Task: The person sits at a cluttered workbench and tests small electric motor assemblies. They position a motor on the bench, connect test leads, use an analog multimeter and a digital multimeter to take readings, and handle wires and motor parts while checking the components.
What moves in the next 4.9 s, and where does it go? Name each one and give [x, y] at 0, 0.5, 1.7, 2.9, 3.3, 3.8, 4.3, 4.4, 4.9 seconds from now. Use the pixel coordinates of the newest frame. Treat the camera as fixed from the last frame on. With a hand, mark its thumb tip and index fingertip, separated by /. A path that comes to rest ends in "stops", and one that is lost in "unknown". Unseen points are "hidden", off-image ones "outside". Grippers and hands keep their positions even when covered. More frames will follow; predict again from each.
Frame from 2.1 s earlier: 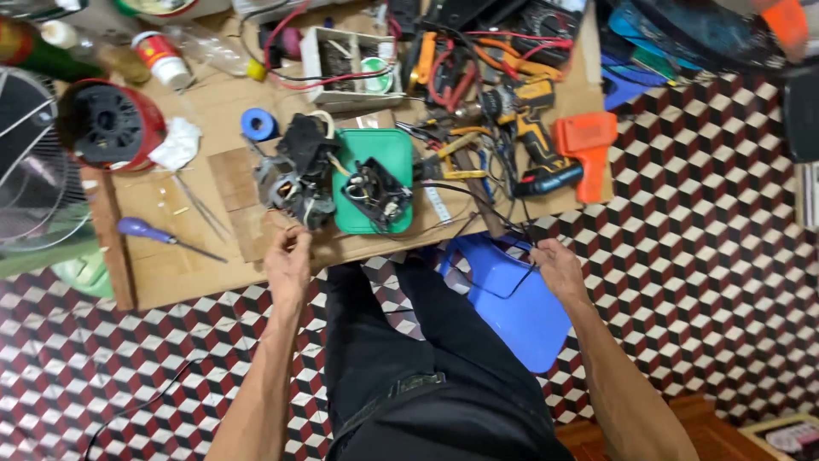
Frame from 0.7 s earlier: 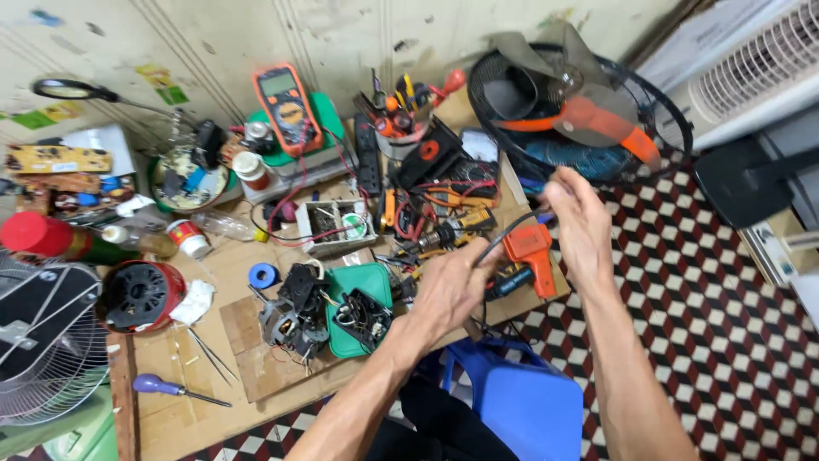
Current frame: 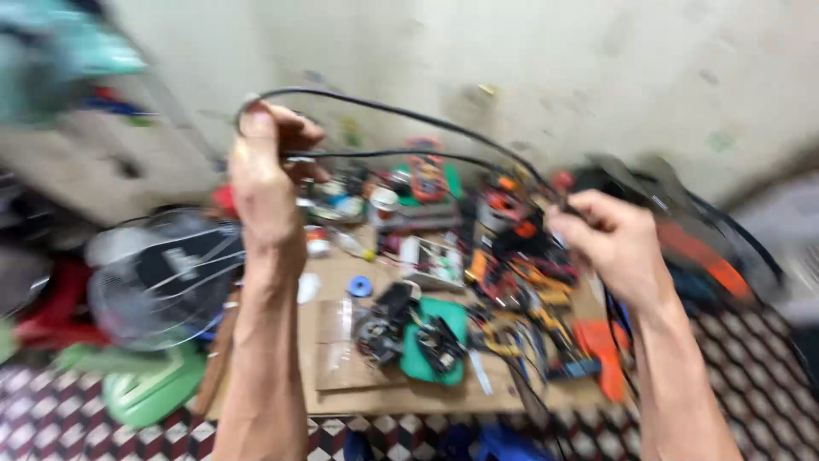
black test cable: [397, 115] [5, 95] outside hidden hidden hidden hidden hidden hidden
black power cord with plug: [555, 452] [555, 452] [555, 452] [555, 452] [555, 452] outside outside outside outside
left hand: [252, 107]/[294, 127] [40, 111]/[102, 93] outside [385, 370]/[393, 380] [457, 431]/[447, 444] outside [546, 453]/outside [563, 445]/[579, 456] outside
right hand: [556, 223]/[554, 217] [156, 218]/[146, 227] outside outside [551, 453]/[568, 440] outside outside outside outside

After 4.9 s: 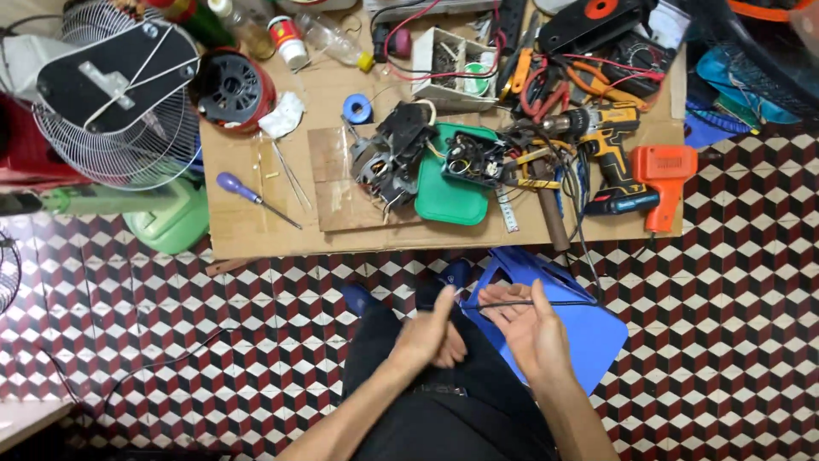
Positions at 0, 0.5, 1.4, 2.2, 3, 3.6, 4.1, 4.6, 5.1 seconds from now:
black power cord with plug: [525, 303] [508, 376] [388, 336] [382, 222] [310, 181] [323, 193] [346, 195] [354, 183] [330, 204]
black analog multimeter: [650, 49] [650, 49] [650, 49] [650, 49] [650, 49] [650, 49] [650, 49] [650, 49] [662, 23]
left hand: [471, 310]/[472, 311] [351, 309]/[353, 314] [258, 284]/[273, 285] [299, 190]/[326, 184] [311, 158]/[317, 153] [304, 156]/[297, 153] [325, 152]/[329, 152] [335, 136]/[340, 138] [319, 172]/[321, 172]
right hand: [538, 283]/[511, 288] [648, 313]/[639, 330] [446, 355]/[447, 343] [450, 219]/[450, 211] outside outside outside outside [668, 31]/[665, 55]

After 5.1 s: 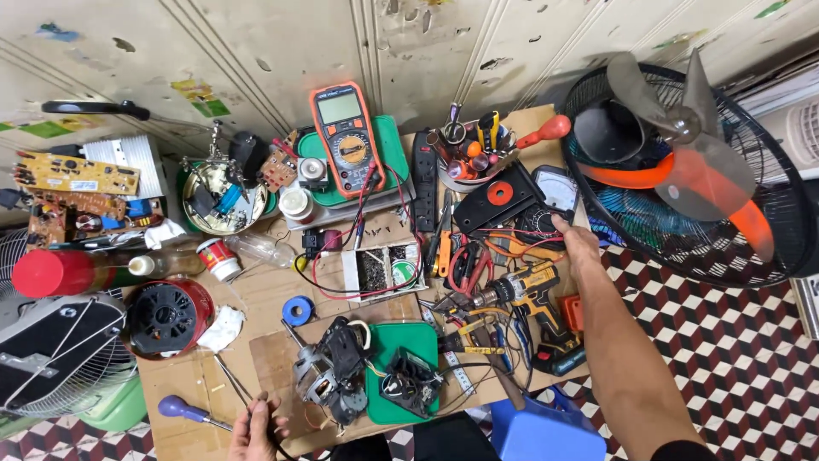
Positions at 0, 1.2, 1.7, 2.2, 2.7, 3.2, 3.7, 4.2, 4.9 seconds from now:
black power cord with plug: [275, 442] [281, 440] [276, 448] [280, 428] [250, 457] stops
black analog multimeter: [548, 207] [537, 269] [593, 298] [589, 245] [443, 271] [363, 283] [297, 294] [243, 312] [116, 285]
red test probe with lead: [512, 233] [512, 233] hidden hidden hidden [457, 248] [518, 227] [578, 211] hidden
black test probe with lead: hidden hidden hidden hidden hidden hidden [547, 262] [623, 290] hidden
left hand: [260, 405]/[264, 397] [270, 389]/[271, 384] [255, 406]/[256, 396] [237, 370]/[239, 358] [483, 330]/[484, 287] [411, 296]/[443, 289] [359, 312]/[414, 276] [326, 336]/[403, 287] [186, 294]/[208, 273]
right hand: [554, 219]/[558, 231] [551, 281]/[544, 281] [587, 336]/[628, 310] [584, 303]/[659, 252] [502, 295]/[503, 245] [474, 279]/[465, 261] [564, 245]/[538, 259] [661, 258]/[621, 281] [488, 401]/[501, 408]

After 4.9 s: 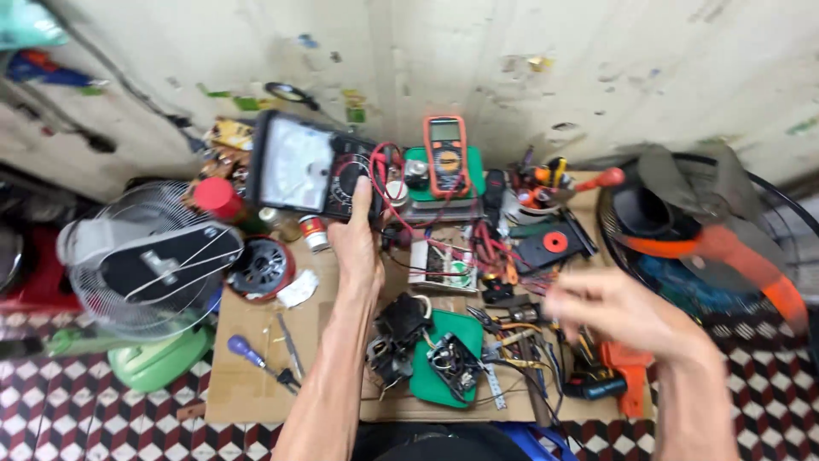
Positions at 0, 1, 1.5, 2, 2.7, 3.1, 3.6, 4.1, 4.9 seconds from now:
black analog multimeter: [317, 169] [171, 200] [124, 263] [53, 402] [147, 401] [218, 359] [229, 345] stops
red test probe with lead: hidden [563, 260] [439, 357] outside [245, 398] [270, 381] [244, 432] outside outside
black test probe with lead: hidden [306, 291] [291, 394] outside hidden hidden outside outside outside
purple-handled screwdriver: [251, 355] [251, 355] [251, 355] [251, 355] [239, 348] [277, 323] [275, 332] stops
left hand: [359, 184]/[365, 184] [216, 242]/[237, 232] [153, 303]/[163, 281] [49, 449]/[78, 414] [142, 430]/[153, 413] [198, 384]/[206, 366] [187, 410]/[190, 408] outside outside
right hand: [549, 308]/[556, 322] [618, 242]/[624, 254] unknown

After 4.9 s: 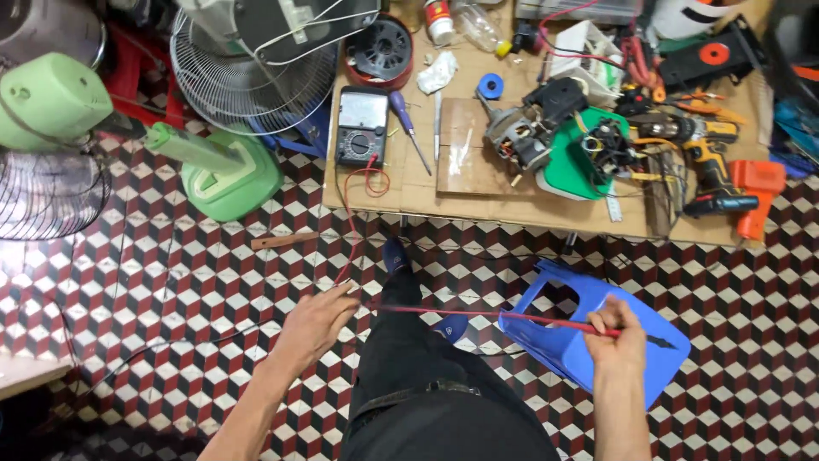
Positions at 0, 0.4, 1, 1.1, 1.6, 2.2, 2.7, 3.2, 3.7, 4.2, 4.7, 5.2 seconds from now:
black power cord with plug: [486, 256] [486, 256] [486, 256] [486, 256] [486, 256] [486, 256] [486, 256] [486, 256] [486, 256] [651, 252] [622, 304] [619, 306]
red test probe with lead: [591, 329] [510, 419] [539, 399] [544, 395] [591, 314] [591, 219] [549, 279] [609, 282] [671, 296] [677, 267] [717, 276] [704, 271]
black test probe with lead: [650, 339] [490, 321] [453, 269] [451, 263] [516, 225] [519, 216] [416, 290] [452, 267] [521, 281] [553, 284] [633, 323] [621, 302]
left hand: [354, 318]/[357, 307] [474, 323]/[476, 314] [462, 249]/[465, 238] [466, 242]/[469, 227] [525, 203]/[525, 201] [517, 181]/[520, 190] [413, 277]/[416, 273] [463, 261]/[467, 269] [535, 277]/[532, 290] [565, 281]/[565, 291] [625, 271]/[633, 295] [647, 301]/[634, 297]
right hand: [624, 301]/[612, 297] [483, 341]/[486, 351] [539, 343]/[514, 334] [550, 339]/[521, 333] [606, 291]/[582, 279] [594, 219]/[578, 215] [534, 259]/[522, 267] [582, 277]/[583, 293] [670, 272]/[665, 269] [670, 250]/[678, 250] [692, 251]/[690, 270] [686, 250]/[681, 258]

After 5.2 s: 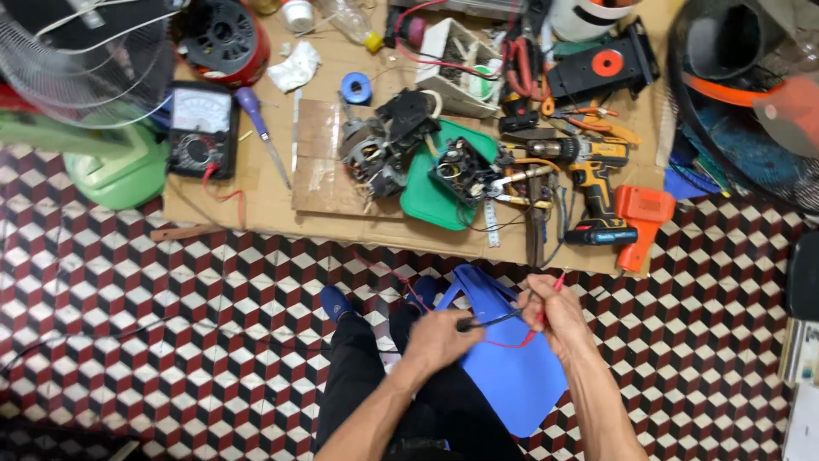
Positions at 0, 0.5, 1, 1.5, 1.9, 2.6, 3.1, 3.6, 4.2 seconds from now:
black power cord with plug: [496, 319] [429, 305] [416, 326] [351, 322] [336, 309] [336, 334] [406, 379] [348, 314] [288, 283]
red test probe with lead: [548, 301] [537, 261] [516, 270] [440, 330] [419, 275] [419, 332] [406, 275] [396, 287] [368, 290]
black test probe with lead: [442, 336] [362, 289] [366, 296] [328, 273] [343, 308] [350, 278] [382, 337] [314, 325] [289, 264]
left hand: [479, 332]/[474, 324] [376, 297]/[377, 273] [379, 301]/[391, 279] [341, 266]/[332, 248] [358, 297]/[368, 299] [360, 253]/[377, 262] [405, 325]/[408, 334] [303, 293]/[331, 291] [300, 246]/[316, 236]
right hand: [533, 277]/[530, 284] [520, 252]/[527, 245] [505, 264]/[515, 256] [420, 333]/[423, 341] [393, 280]/[393, 290] [391, 350]/[404, 362] [380, 277]/[387, 300] [363, 288]/[364, 283] [343, 290]/[346, 276]

